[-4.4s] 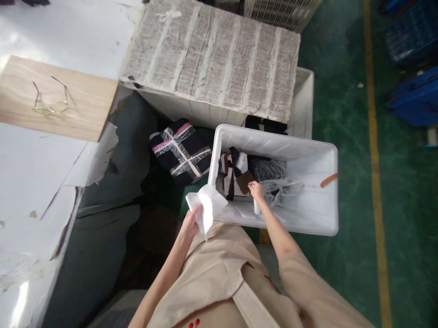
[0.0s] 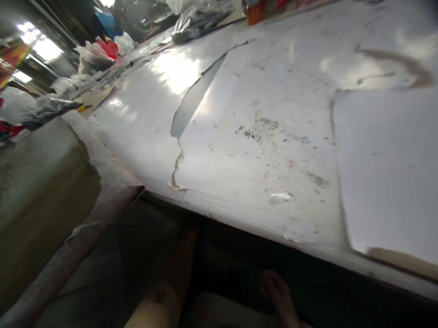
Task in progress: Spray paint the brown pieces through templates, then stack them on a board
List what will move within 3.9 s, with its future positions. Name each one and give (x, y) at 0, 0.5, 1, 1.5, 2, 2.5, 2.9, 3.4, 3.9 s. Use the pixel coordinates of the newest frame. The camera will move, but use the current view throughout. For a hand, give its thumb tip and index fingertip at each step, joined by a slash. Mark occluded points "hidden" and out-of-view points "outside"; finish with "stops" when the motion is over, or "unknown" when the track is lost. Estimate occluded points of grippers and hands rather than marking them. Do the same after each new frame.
right hand: (261, 274)/(261, 276) outside unknown

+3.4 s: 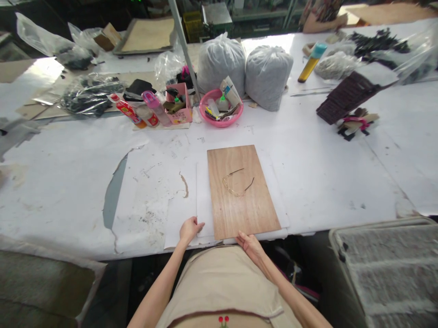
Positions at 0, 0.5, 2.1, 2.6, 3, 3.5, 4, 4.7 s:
left hand: (201, 224)/(196, 227) (202, 225)/(197, 227) (69, 277)/(76, 271) outside outside outside outside outside
right hand: (238, 231)/(241, 234) (232, 239)/(234, 245) unknown

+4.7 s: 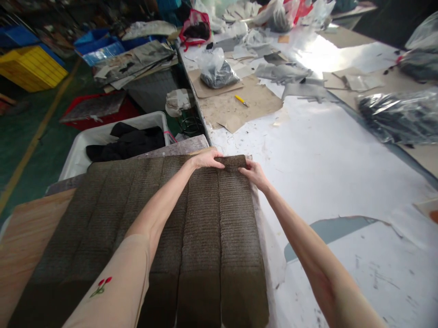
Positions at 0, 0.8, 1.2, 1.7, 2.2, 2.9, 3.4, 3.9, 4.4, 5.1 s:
left hand: (225, 169)/(228, 166) (225, 173)/(232, 167) (229, 176)/(231, 168) (226, 177)/(230, 169) (226, 187)/(230, 173) (224, 194)/(231, 178) (223, 195)/(229, 180) (221, 196)/(227, 182) (221, 199)/(226, 183) (221, 200)/(226, 191)
right hand: (239, 169)/(235, 165) (241, 172)/(237, 172) (240, 180)/(237, 176) (241, 187)/(235, 182) (240, 190)/(238, 186) (241, 210)/(238, 205) (243, 226)/(238, 219) (244, 245)/(239, 233) (249, 255)/(245, 242) (252, 246)/(253, 242)

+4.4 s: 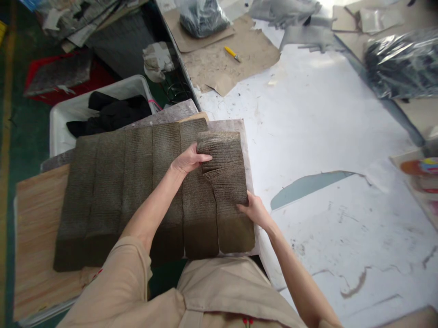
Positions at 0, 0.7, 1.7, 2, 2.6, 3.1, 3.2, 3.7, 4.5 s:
left hand: (212, 158)/(216, 145) (213, 160)/(218, 153) (223, 167)/(222, 153) (223, 164)/(222, 152) (218, 172)/(219, 157) (218, 172)/(219, 158) (218, 172)/(219, 158) (218, 170)/(219, 152) (221, 173)/(224, 153)
right hand: (240, 206)/(237, 196) (242, 198)/(244, 196) (240, 189)/(243, 189) (242, 207)/(242, 203) (241, 226)/(240, 221) (242, 233)/(242, 230) (241, 235)/(242, 232) (249, 226)/(247, 216) (247, 198)/(247, 192)

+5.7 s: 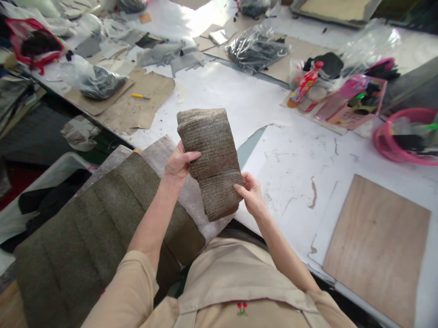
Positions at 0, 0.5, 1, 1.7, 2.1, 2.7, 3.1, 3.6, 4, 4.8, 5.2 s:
row of overlapping brown pieces: (211, 164) (289, 181) outside (408, 244) (393, 246) (402, 252) (400, 251) (400, 253) (407, 253) (403, 251) (403, 251)
left hand: (201, 154)/(200, 138) (282, 165)/(282, 146) outside (415, 220)/(402, 206) (388, 214)/(378, 195) (388, 216)/(399, 206) (394, 219)/(398, 222) (396, 221)/(396, 226) (411, 226)/(407, 225) (378, 258)/(376, 255) (384, 259)/(374, 256)
right hand: (235, 185)/(237, 182) (305, 217)/(304, 212) outside (415, 258)/(405, 254) (406, 256)/(399, 256) (414, 263)/(406, 256) (410, 263)/(398, 256) (409, 264)/(398, 258) (415, 266)/(403, 259) outside/(427, 267) (396, 287)/(384, 281)

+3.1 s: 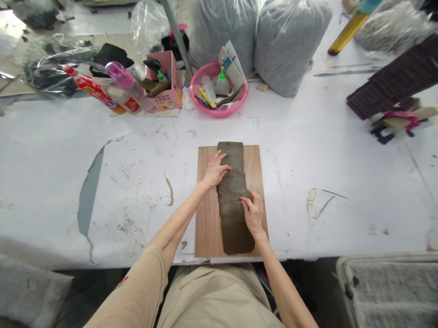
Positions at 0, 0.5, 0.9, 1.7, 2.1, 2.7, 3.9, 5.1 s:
wire-frame eyeglasses: (320, 201) (320, 201) (320, 201) (320, 201) (320, 201) (320, 201) (169, 202) (124, 238)
left hand: (226, 171)/(230, 171) (227, 171)/(230, 175) (231, 171)/(232, 171) (228, 211)/(227, 209) (228, 211)/(227, 211) (207, 220)/(209, 220) (182, 241)/(185, 236) outside
right hand: (244, 201)/(240, 199) (244, 202)/(240, 201) (245, 202)/(240, 201) (260, 196)/(256, 195) (242, 228)/(240, 226) (276, 212)/(275, 208) (177, 215)/(178, 215) (36, 262)/(55, 262)

